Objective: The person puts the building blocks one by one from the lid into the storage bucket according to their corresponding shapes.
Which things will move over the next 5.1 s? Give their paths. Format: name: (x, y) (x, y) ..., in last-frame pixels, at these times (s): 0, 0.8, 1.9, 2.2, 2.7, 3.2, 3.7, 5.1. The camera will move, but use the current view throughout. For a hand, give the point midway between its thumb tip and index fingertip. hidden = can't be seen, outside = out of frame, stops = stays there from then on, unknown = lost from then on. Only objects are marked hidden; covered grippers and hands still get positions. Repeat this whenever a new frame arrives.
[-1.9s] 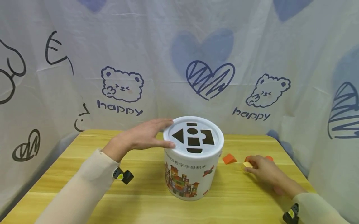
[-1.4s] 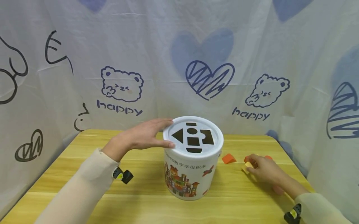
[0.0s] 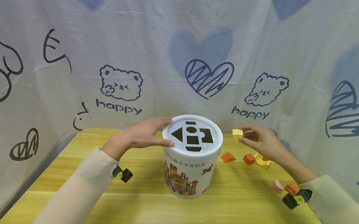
yellow cube block: (237, 134) (213, 129) (193, 137) (193, 137) hidden hidden hidden hidden
right hand: (234, 134) (212, 128) (192, 137) (192, 138) (194, 137) (205, 132) (223, 134) (240, 152)

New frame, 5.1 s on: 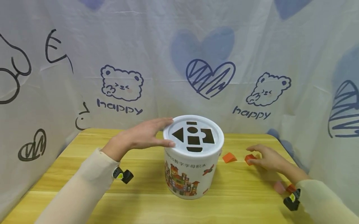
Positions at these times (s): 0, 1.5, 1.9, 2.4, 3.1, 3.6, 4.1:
orange cube block: (250, 160) (248, 160) (246, 156) (242, 147) (233, 137) (227, 129) (209, 130)
right hand: (242, 153) (241, 155) (240, 151) (238, 144) (229, 134) (223, 127) (207, 128)

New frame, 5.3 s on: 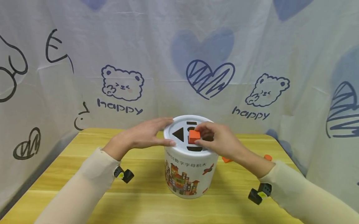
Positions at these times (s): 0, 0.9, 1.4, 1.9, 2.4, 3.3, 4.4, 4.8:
right hand: (193, 136) (194, 137) (201, 135) (215, 131) (226, 134) (229, 147) (226, 152) (226, 153)

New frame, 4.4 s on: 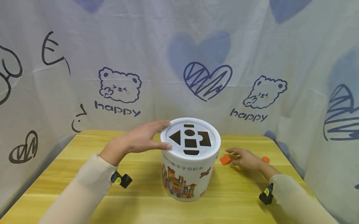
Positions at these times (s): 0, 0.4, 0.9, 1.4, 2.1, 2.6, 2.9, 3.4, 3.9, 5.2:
orange triangular block: (226, 160) (225, 160) (225, 160) (226, 160) (232, 152) (231, 144) (231, 139) (228, 131) (214, 132) (173, 135)
right hand: (224, 154) (224, 155) (223, 158) (224, 157) (226, 148) (227, 141) (227, 136) (221, 128) (207, 129) (172, 131)

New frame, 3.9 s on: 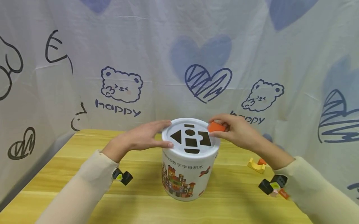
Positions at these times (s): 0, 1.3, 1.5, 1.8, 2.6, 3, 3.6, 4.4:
orange triangular block: (217, 128) (178, 131) (177, 132) hidden hidden hidden hidden hidden
right hand: (207, 128) (173, 131) (172, 132) (172, 133) (186, 132) (200, 134) (220, 139) (247, 163)

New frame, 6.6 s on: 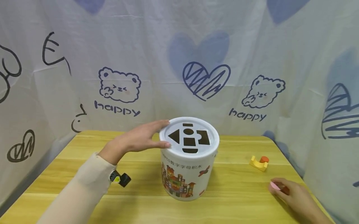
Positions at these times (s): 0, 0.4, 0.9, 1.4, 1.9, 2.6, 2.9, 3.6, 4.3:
pink semicircular block: (274, 187) (270, 185) (261, 169) (250, 152) (227, 141) (200, 144) (192, 145) (189, 149) (189, 150)
right hand: (263, 182) (260, 179) (254, 165) (244, 150) (224, 140) (198, 141) (190, 142) (187, 146) (187, 149)

